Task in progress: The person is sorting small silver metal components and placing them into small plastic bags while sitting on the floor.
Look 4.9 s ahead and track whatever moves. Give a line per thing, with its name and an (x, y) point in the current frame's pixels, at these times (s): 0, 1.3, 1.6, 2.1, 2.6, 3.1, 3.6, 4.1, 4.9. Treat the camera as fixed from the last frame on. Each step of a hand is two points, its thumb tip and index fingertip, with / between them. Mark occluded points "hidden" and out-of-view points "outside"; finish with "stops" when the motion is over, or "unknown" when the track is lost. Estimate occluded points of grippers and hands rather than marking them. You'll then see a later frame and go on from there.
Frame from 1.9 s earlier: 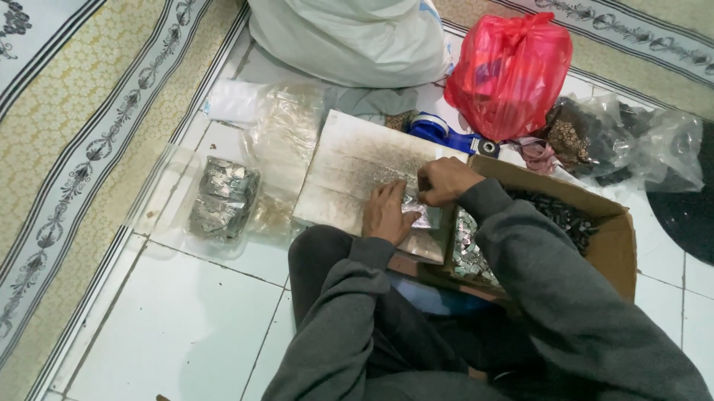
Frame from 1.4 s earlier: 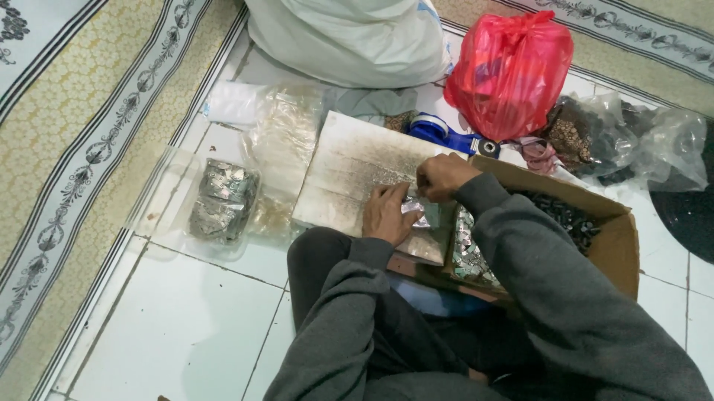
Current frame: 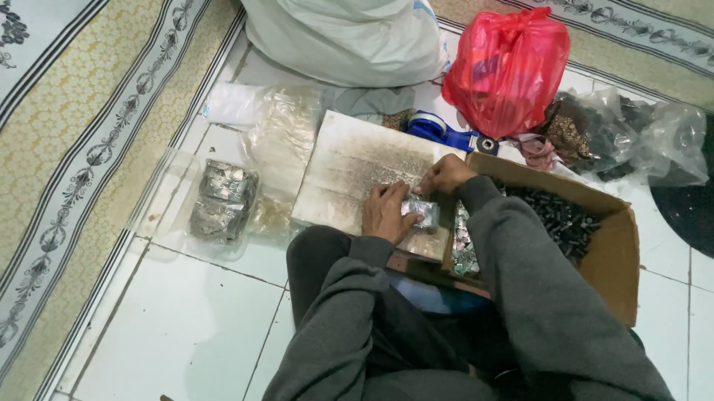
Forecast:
small plastic bag of silver metal pieces: (419, 213) (403, 204) (404, 200) (414, 205) (410, 201) (411, 207) (412, 193) (253, 228) (226, 219)
left hand: (420, 216)/(407, 187) (389, 217)/(382, 199) (399, 218)/(378, 182) (413, 214)/(395, 205) (414, 208)/(401, 203) (420, 211)/(398, 196) (420, 206)/(396, 181) (249, 234)/(230, 228) (220, 236)/(195, 235)
right hand: (420, 192)/(421, 187) (429, 217)/(424, 207) (412, 214)/(427, 170) (433, 203)/(430, 171) (416, 199)/(422, 192) (439, 188)/(432, 192) (435, 191)/(436, 187) (268, 221)/(273, 210) (248, 220)/(249, 204)

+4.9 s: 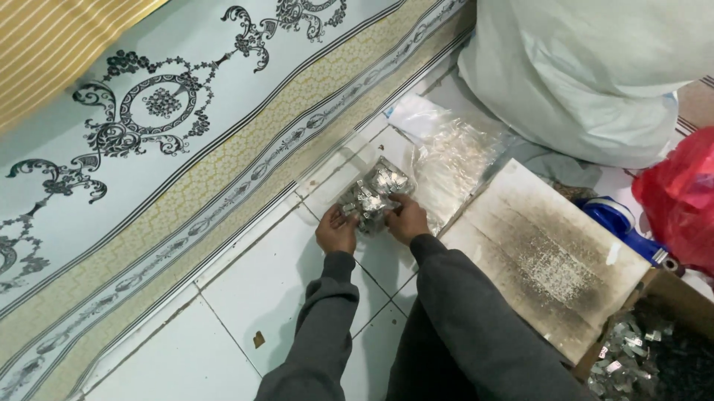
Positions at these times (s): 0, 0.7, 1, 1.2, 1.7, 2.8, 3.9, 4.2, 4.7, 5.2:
handful of silver metal pieces: hidden hidden hidden hidden hidden hidden (594, 345) (604, 344) (620, 315) (538, 251)
left hand: (357, 216)/(336, 207) (367, 217)/(337, 208) (379, 236)/(365, 224) (428, 233)/(413, 217) (617, 354)/(606, 327) (572, 325)/(565, 321) (599, 339)/(583, 304) (618, 318)/(614, 330) (661, 317)/(649, 318) (552, 236)/(544, 232)
right hand: (389, 213)/(392, 199) (388, 226)/(391, 199) (395, 220)/(410, 190) (448, 264)/(465, 238) (626, 344)/(633, 331) (598, 358)/(590, 343) (640, 336)/(631, 345) (661, 340)/(657, 349) (685, 323)/(664, 332) (567, 249)/(559, 247)

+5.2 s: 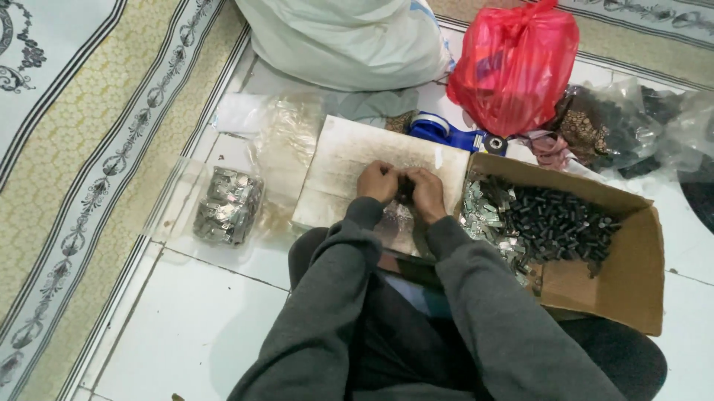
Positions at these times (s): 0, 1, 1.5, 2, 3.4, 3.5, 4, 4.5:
handful of silver metal pieces: (404, 187) (393, 184) (387, 184) stops
left hand: (393, 170)/(391, 169) (384, 193)/(392, 171) (429, 204)/(435, 187) (482, 246)/(472, 228) (483, 224)/(483, 238) (482, 223)/(480, 238) (479, 224)/(477, 235) (484, 227)/(489, 236)
right hand: (405, 176)/(398, 177) (400, 192)/(396, 181) (484, 206)/(484, 195) (483, 265)/(479, 228) (507, 220)/(491, 221) (509, 220)/(494, 221) (514, 214)/(504, 225) (533, 221)/(521, 229)

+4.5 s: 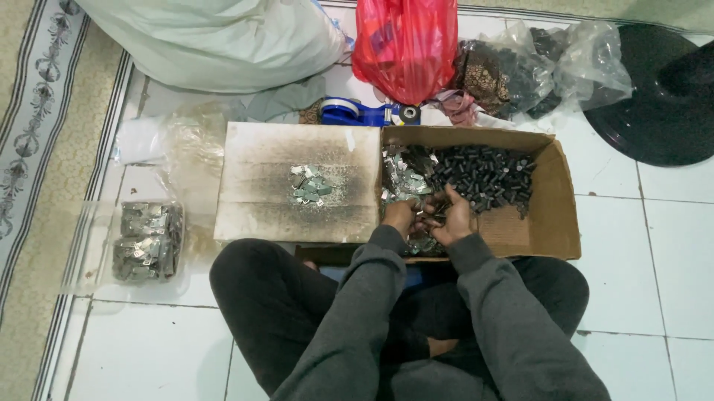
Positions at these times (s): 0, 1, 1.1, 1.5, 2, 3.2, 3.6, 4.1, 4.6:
handful of silver metal pieces: (427, 215) (328, 172) (323, 174) (308, 174) hidden hidden hidden hidden hidden
left hand: (412, 200)/(419, 208) (307, 162)/(315, 160) (305, 159)/(311, 155) (281, 168)/(279, 146) (297, 165)/(304, 152) (407, 239)/(397, 218) (424, 208)/(397, 215) (411, 199)/(397, 208) (404, 208)/(404, 219)
right hand: (450, 186)/(440, 196) (344, 150)/(331, 159) (334, 151)/(321, 157) (307, 184)/(312, 157) (308, 187)/(301, 155) (417, 234)/(406, 215) (417, 233)/(405, 229) (407, 203)/(413, 209) (421, 199)/(436, 206)

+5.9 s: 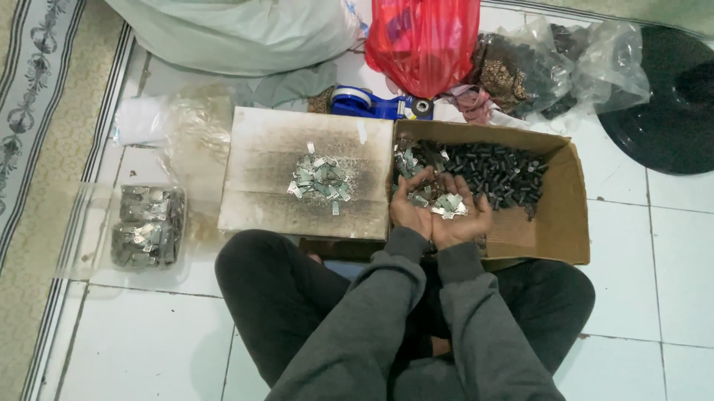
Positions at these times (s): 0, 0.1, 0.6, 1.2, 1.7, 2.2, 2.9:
handful of silver metal pieces: (440, 202) (439, 205) (420, 196) (323, 171) (305, 171) hidden hidden
left hand: (398, 173)/(425, 164) (397, 173)/(421, 165) (378, 167)/(405, 156) (282, 154)/(305, 143) (264, 148)/(289, 139) (298, 147)/(285, 142) (349, 160)/(351, 151)
right hand: (486, 195)/(463, 180) (485, 199)/(458, 178) (474, 197)/(442, 165) (356, 162)/(344, 140) (318, 183)/(326, 142) (300, 184)/(305, 144) (378, 161)/(383, 145)

